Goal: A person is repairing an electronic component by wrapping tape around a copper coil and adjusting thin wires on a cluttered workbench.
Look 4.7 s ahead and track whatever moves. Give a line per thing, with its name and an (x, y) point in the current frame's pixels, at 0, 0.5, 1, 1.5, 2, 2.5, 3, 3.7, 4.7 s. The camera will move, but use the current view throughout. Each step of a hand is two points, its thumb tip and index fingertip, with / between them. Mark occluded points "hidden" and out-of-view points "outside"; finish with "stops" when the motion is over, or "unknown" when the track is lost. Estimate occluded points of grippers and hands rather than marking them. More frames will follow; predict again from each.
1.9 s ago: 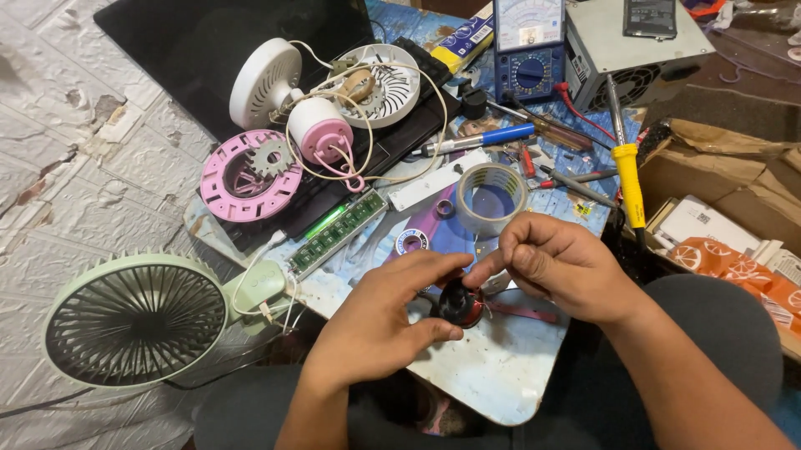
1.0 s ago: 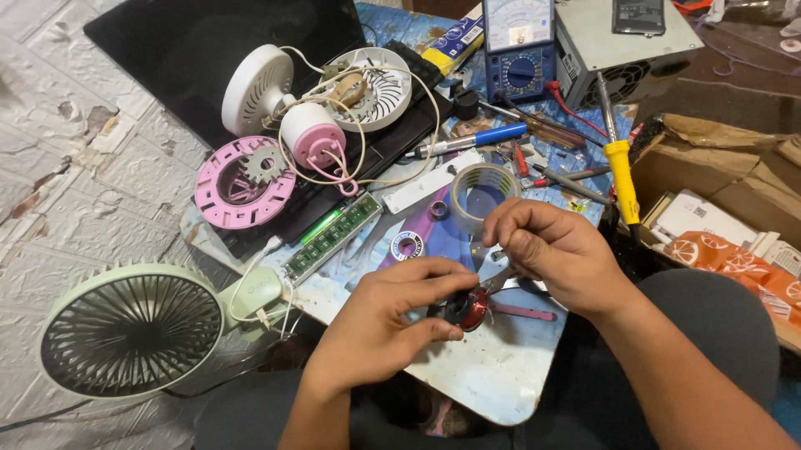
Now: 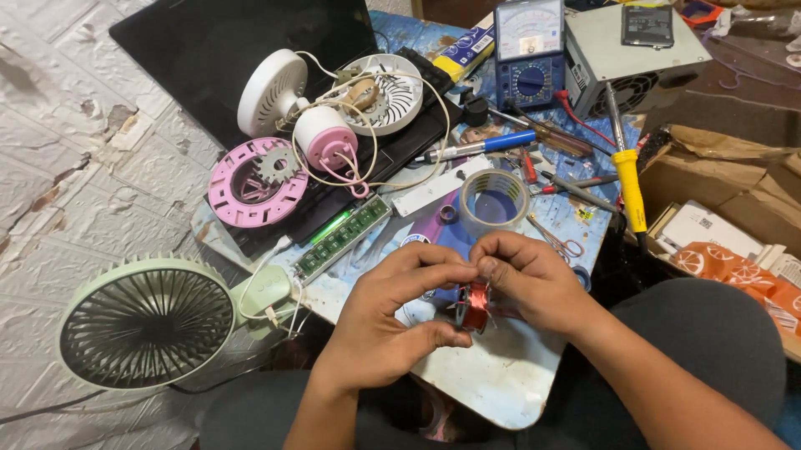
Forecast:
black spool of copper wire: (473, 306) (467, 297) (433, 249) (401, 290) (418, 376) (408, 281) (396, 249) (380, 244) (364, 253)
small tangled scrap of thin wire: hidden hidden hidden (421, 283) (411, 296) (433, 316) (433, 307) hidden hidden
left hand: (470, 332)/(474, 275) (468, 326)/(462, 267) (441, 270)/(423, 224) (407, 314)/(395, 263) (426, 406)/(418, 342) (410, 336)/(384, 253) (406, 285)/(377, 220) (405, 272)/(353, 222) (392, 278)/(340, 228)
right hand: (481, 263)/(474, 274) (477, 277)/(466, 281) (459, 289)/(455, 302) (436, 312)/(430, 316) (419, 327)/(412, 333) (434, 281)/(432, 283) (436, 276)/(432, 281) (424, 278)/(414, 283) (418, 293)/(410, 303)

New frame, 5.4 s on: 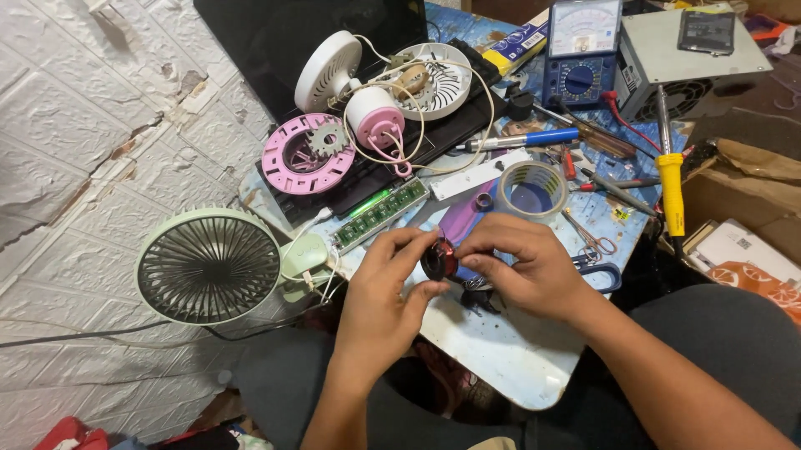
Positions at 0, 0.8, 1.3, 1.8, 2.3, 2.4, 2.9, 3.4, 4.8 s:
black spool of copper wire: (439, 259) (471, 284) (450, 266) (436, 245) (428, 243) (426, 243) (419, 246) (409, 254) (373, 267)
small tangled scrap of thin wire: hidden hidden hidden hidden (529, 223) (505, 201) (469, 172) stops
left hand: (432, 274)/(440, 234) (470, 310)/(489, 248) (451, 295)/(458, 236) (433, 272)/(437, 217) (423, 267)/(427, 215) (421, 270)/(424, 217) (414, 271)/(416, 223) (403, 282)/(405, 221) (351, 295)/(375, 227)
right hand: (463, 259)/(458, 260) (473, 246)/(471, 247) (483, 257)/(481, 250) (472, 279)/(460, 283) (507, 204)/(493, 195) (510, 184)/(495, 175) (485, 244)/(441, 221) (464, 285)/(451, 235) (454, 277)/(450, 225)

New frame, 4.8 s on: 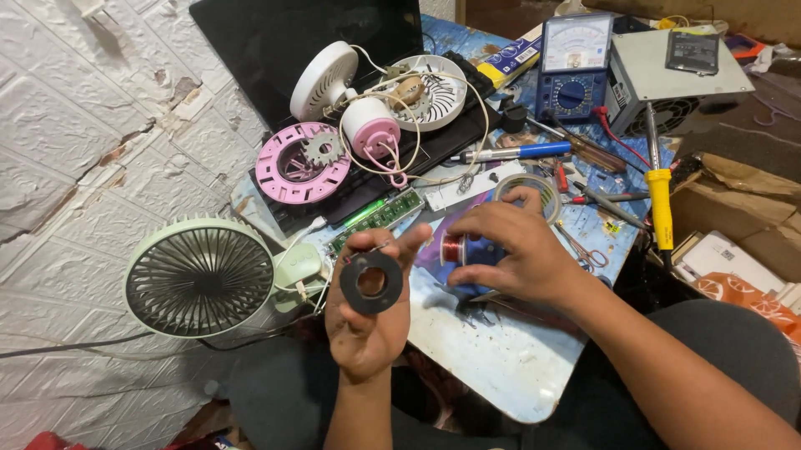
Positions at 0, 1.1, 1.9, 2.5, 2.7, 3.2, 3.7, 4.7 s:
black spool of copper wire: (372, 281) (347, 265) (350, 238) (350, 228) (350, 229) (355, 221) (347, 222) (297, 293)
small white spool of copper wire: (453, 249) (448, 264) (448, 267) (450, 263) (410, 278) (418, 281) (427, 283) (460, 299)
left hand: (349, 311)/(373, 240) (320, 297)/(343, 224) (330, 267)/(341, 204) (332, 258)/(339, 196) (334, 258)/(338, 197) (330, 251)/(347, 188) (318, 255)/(340, 178) (255, 340)/(290, 227)
right hand: (450, 289)/(447, 237) (447, 299)/(440, 254) (454, 299)/(462, 270) (449, 284)/(437, 243) (450, 281)/(437, 248) (410, 315)/(405, 252) (414, 329)/(411, 227) (468, 336)/(460, 284)

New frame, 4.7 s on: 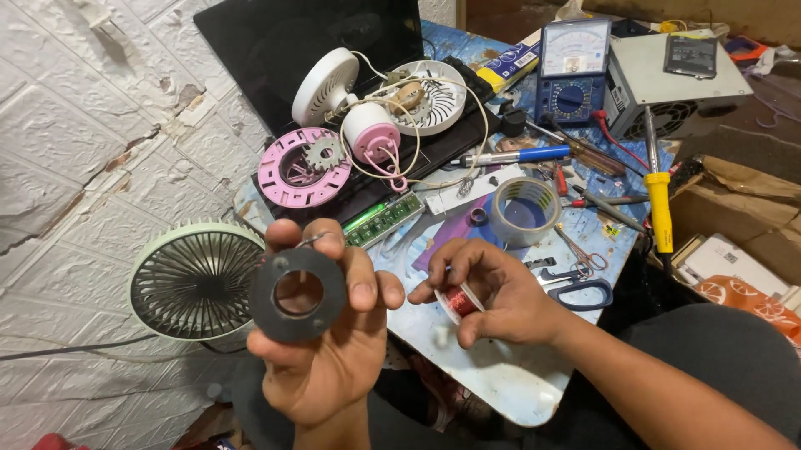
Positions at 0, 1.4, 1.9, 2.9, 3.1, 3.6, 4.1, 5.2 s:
black spool of copper wire: (298, 295) (355, 235) (378, 302) (382, 255) (381, 261) (389, 277) (401, 273) (403, 260)
small white spool of copper wire: (459, 301) (461, 301) (463, 293) (462, 300) (460, 302) (448, 304) (453, 307) (442, 294)
left hand: (256, 341)/(291, 230) (325, 271)/(350, 186) (359, 350)/(361, 246) (387, 286)/(346, 233) (387, 295)/(346, 238) (409, 319)/(345, 251) (418, 318)/(361, 243) (421, 299)/(362, 232)
right hand: (467, 338)/(459, 286) (454, 347)/(446, 278) (457, 340)/(465, 276) (479, 300)/(487, 296) (480, 298)/(488, 289) (467, 345)/(469, 316) (483, 312)/(476, 303) (464, 325)/(457, 326)

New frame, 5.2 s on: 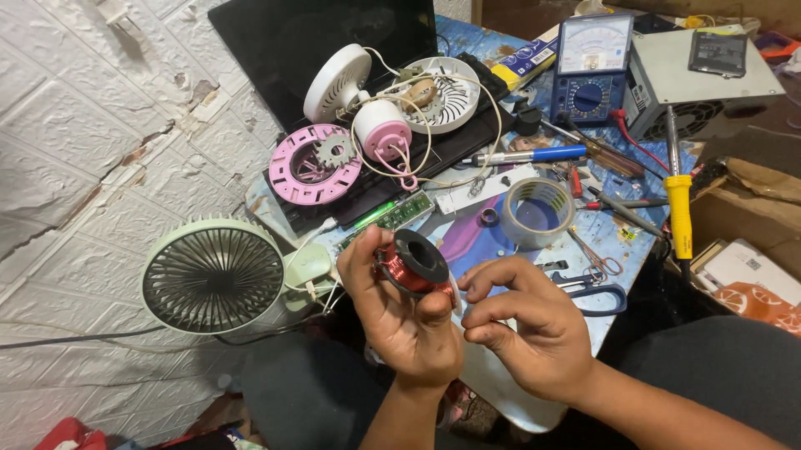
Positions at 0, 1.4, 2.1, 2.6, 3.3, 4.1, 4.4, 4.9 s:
black spool of copper wire: (413, 262) (444, 273) (420, 255) (436, 243) (417, 232) (402, 232) (390, 234) (379, 229)
small white spool of copper wire: (452, 297) hidden (460, 304) (470, 314) (459, 310) (445, 303) (435, 299) (421, 291)
left hand: (431, 303)/(372, 232) (468, 318)/(398, 244) (440, 290)/(385, 224) (446, 270)/(405, 208) (425, 258)/(389, 204) (408, 257)/(374, 203) (396, 261)/(362, 207) (369, 252)/(354, 205)
right hand: (474, 330)/(467, 330) (476, 304)/(475, 287) (473, 303)/(465, 299) (483, 298)/(475, 306) (482, 302)/(479, 314) (482, 324)/(471, 338) (484, 321)/(474, 338) (472, 332)/(466, 348)

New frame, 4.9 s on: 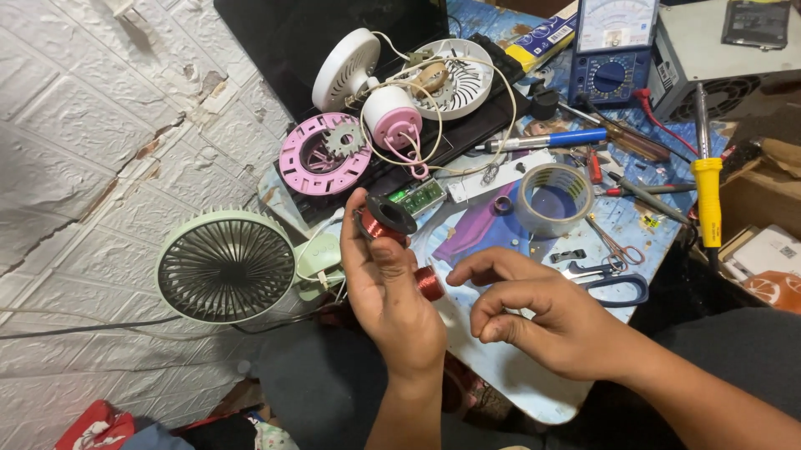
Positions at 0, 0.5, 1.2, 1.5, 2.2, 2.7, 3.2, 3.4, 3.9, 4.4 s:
black spool of copper wire: (386, 219) (379, 217) (368, 218) (378, 217) (447, 235) (443, 237) (414, 233) (412, 232) (430, 249) (437, 248)
small white spool of copper wire: (429, 283) (426, 280) (426, 283) (437, 294) (461, 316) hidden hidden hidden (463, 291) (473, 297)
left hand: (375, 243)/(361, 194) (368, 237)/(354, 194) (345, 242)/(347, 198) (349, 241)/(368, 192) (425, 256)/(442, 195) (442, 267)/(430, 198) (416, 258)/(391, 197) (413, 259)/(389, 200) (429, 277)/(398, 213) (441, 279)/(403, 212)
right hand: (482, 324)/(476, 340) (483, 325)/(477, 341) (492, 293)/(488, 299) (524, 240)/(515, 244) (568, 233)/(561, 233) (566, 247)/(557, 247) (558, 259)/(541, 260) (515, 299)/(502, 273) (479, 298)/(479, 282) (485, 300)/(490, 259)

